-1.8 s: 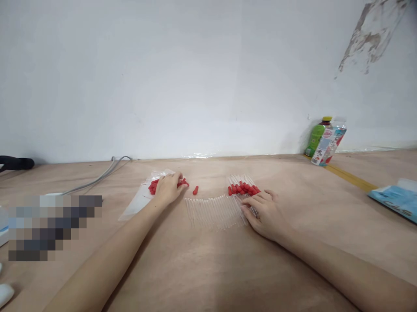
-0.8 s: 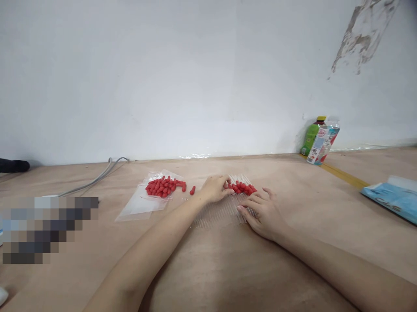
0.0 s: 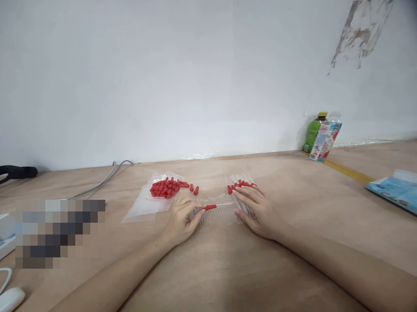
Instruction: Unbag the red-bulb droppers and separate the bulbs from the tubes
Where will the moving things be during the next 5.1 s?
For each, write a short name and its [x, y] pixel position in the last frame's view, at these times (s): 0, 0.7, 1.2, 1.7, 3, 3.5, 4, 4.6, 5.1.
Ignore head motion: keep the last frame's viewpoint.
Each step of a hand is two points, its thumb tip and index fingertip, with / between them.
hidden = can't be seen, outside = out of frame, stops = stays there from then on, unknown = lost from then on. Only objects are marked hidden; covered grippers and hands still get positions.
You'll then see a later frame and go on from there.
red rubber bulb: [210, 207] hidden hidden [215, 222] [196, 192] [184, 197] stops
clear dropper tube: [225, 205] [224, 214] [223, 217] [223, 222] [262, 197] [262, 215] hidden hidden hidden
red rubber bulb: hidden hidden hidden hidden hidden hidden hidden [191, 195] [203, 204]
clear dropper tube: hidden hidden hidden hidden hidden hidden hidden [202, 188] [216, 199]
left hand: [202, 211]/[206, 207] [221, 218]/[226, 211] [220, 219]/[224, 217] [218, 224]/[220, 222] [198, 192]/[199, 192] [229, 185]/[225, 181] [225, 182]/[219, 176] [192, 199]/[197, 192] [201, 207]/[208, 201]
right hand: [239, 210]/[233, 193] [232, 217]/[225, 211] [232, 219]/[222, 216] [235, 223]/[225, 221] [263, 191]/[266, 193] [262, 200]/[257, 198] [256, 194]/[256, 195] [253, 232]/[240, 189] [239, 208]/[235, 186]

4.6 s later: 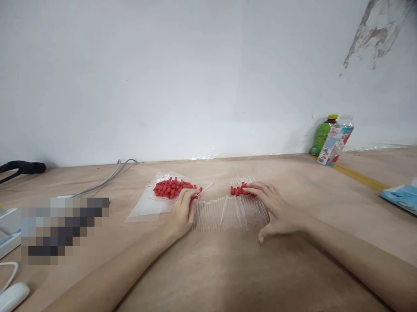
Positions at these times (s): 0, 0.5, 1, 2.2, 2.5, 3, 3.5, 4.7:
red rubber bulb: [195, 196] [207, 205] hidden [190, 191] [188, 197] hidden hidden hidden
clear dropper tube: [206, 189] [220, 201] [223, 220] [246, 196] [293, 214] [280, 219] [267, 225] hidden
left hand: [195, 200]/[200, 193] [204, 208]/[212, 202] [217, 223]/[222, 217] [189, 194]/[194, 191] [188, 190]/[186, 191] [189, 195]/[190, 192] [192, 197]/[193, 195] [200, 206]/[204, 202]
right hand: [258, 236]/[245, 192] [244, 211]/[240, 189] [230, 222]/[225, 218] [250, 199]/[245, 195] [239, 202]/[237, 204] [284, 199]/[283, 195] [260, 204]/[253, 193] [269, 179]/[269, 181]

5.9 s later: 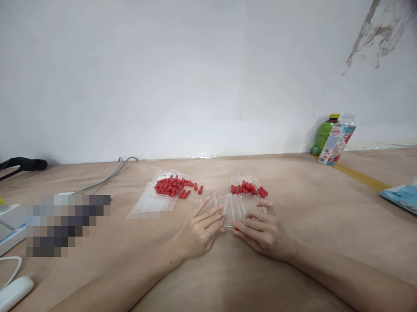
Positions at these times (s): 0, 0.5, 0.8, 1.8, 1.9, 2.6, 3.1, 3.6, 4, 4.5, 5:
red rubber bulb: [235, 229] [259, 208] [275, 199] [267, 203] stops
clear dropper tube: [227, 228] [208, 207] [202, 200] hidden hidden hidden hidden hidden hidden hidden hidden
red rubber bulb: hidden hidden hidden hidden hidden hidden [238, 209] [227, 221] [242, 216] [259, 210] [272, 193]
clear dropper tube: hidden hidden hidden hidden hidden [259, 179] [225, 206] [223, 219] [224, 226] [201, 199] [193, 196]
left hand: [221, 228]/[225, 226] [200, 210]/[205, 207] [194, 204]/[201, 198] [205, 241]/[209, 208] [204, 237]/[211, 208] [199, 214]/[208, 202] [214, 213]/[221, 201] [222, 223]/[225, 221] [219, 226]/[224, 226] [194, 204]/[199, 200] [188, 200]/[192, 195]
right hand: [238, 228]/[235, 225] [260, 208]/[254, 203] [269, 198]/[265, 194] [269, 192]/[270, 192] [266, 189]/[268, 190] [266, 185]/[268, 193] [241, 211]/[235, 207] [228, 223]/[225, 218] [232, 228]/[227, 224] [260, 214]/[254, 205] [273, 195]/[273, 196]

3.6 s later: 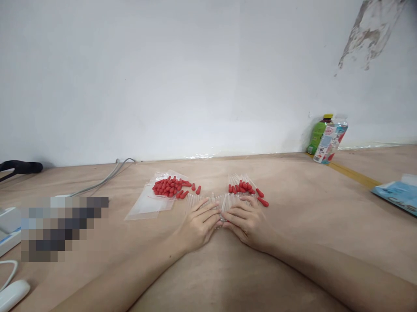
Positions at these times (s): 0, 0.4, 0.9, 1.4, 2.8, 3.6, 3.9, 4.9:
red rubber bulb: [224, 220] [239, 215] [256, 209] [269, 192] hidden [261, 186] [261, 186] hidden
clear dropper tube: [220, 218] [221, 225] [199, 199] [191, 196] hidden hidden hidden hidden
red rubber bulb: hidden hidden hidden hidden [247, 191] [233, 215] [227, 225] [267, 193]
clear dropper tube: hidden hidden hidden hidden [234, 185] [222, 222] [221, 225] [194, 199]
left hand: [219, 222]/[223, 220] [217, 225]/[222, 225] [192, 204]/[197, 200] [186, 200]/[190, 195] [195, 203]/[198, 189] [221, 225]/[221, 223] [219, 226]/[220, 226] [190, 203]/[193, 205]
right hand: [226, 222]/[222, 217] [230, 227]/[225, 223] [257, 213]/[251, 204] [270, 194]/[270, 195] [242, 193]/[240, 190] [228, 224]/[224, 221] [229, 225]/[226, 222] [261, 191]/[262, 195]

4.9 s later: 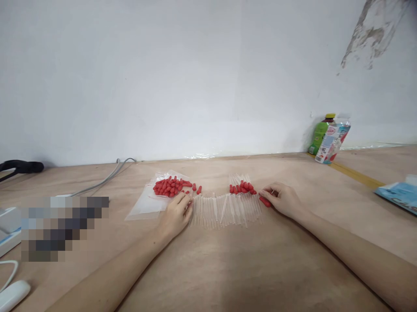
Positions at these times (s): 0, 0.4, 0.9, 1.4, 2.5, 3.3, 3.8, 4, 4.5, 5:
red rubber bulb: hidden hidden [256, 186] [233, 203] [225, 220] [269, 181] [261, 189] hidden hidden hidden
clear dropper tube: hidden hidden hidden [220, 193] [222, 217] [195, 194] [199, 203] hidden hidden hidden
red rubber bulb: hidden hidden hidden hidden hidden hidden hidden hidden [257, 184] [254, 176]
left hand: [190, 203]/[194, 205] [202, 216]/[201, 205] [203, 217]/[205, 207] [202, 208]/[208, 192] [220, 222]/[222, 219] [190, 202]/[197, 192] [202, 215]/[206, 203] [203, 221]/[207, 204] [200, 212]/[207, 202] [200, 212]/[207, 201]
right hand: [262, 191]/[263, 195] [259, 188]/[258, 188] [253, 185]/[250, 185] [242, 205]/[234, 201] [227, 224]/[224, 218] [268, 184]/[266, 181] [263, 188]/[263, 189] [263, 187]/[260, 187] [248, 185]/[248, 182] [251, 176]/[249, 176]

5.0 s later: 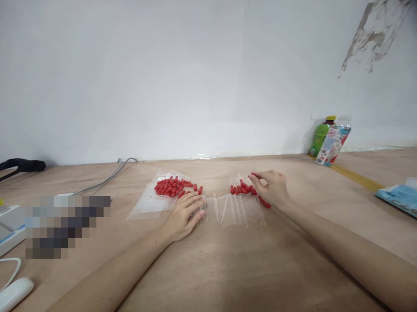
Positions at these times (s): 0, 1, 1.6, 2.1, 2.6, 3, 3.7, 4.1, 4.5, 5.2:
red rubber bulb: [255, 177] hidden [232, 224] [251, 204] [272, 181] [270, 185] hidden hidden hidden hidden
clear dropper tube: hidden [223, 218] [225, 223] [210, 208] [207, 199] hidden hidden hidden hidden hidden
clear dropper with red bulb: hidden hidden hidden hidden hidden hidden [251, 185] [251, 178] [232, 194] [223, 208]
left hand: [201, 212]/[208, 201] [219, 221]/[225, 214] [221, 225]/[224, 224] [202, 211]/[206, 207] [202, 203]/[207, 204] [211, 218]/[214, 209] [211, 224]/[216, 203] [206, 215]/[212, 197] [206, 209]/[212, 193] [219, 217]/[223, 214]
right hand: [252, 177]/[249, 177] [230, 221]/[224, 215] [233, 224]/[230, 222] [251, 204]/[246, 200] [270, 182]/[271, 182] [266, 188]/[265, 186] [253, 190]/[254, 189] [259, 184]/[258, 185] [247, 200]/[242, 197] [228, 218]/[224, 214]

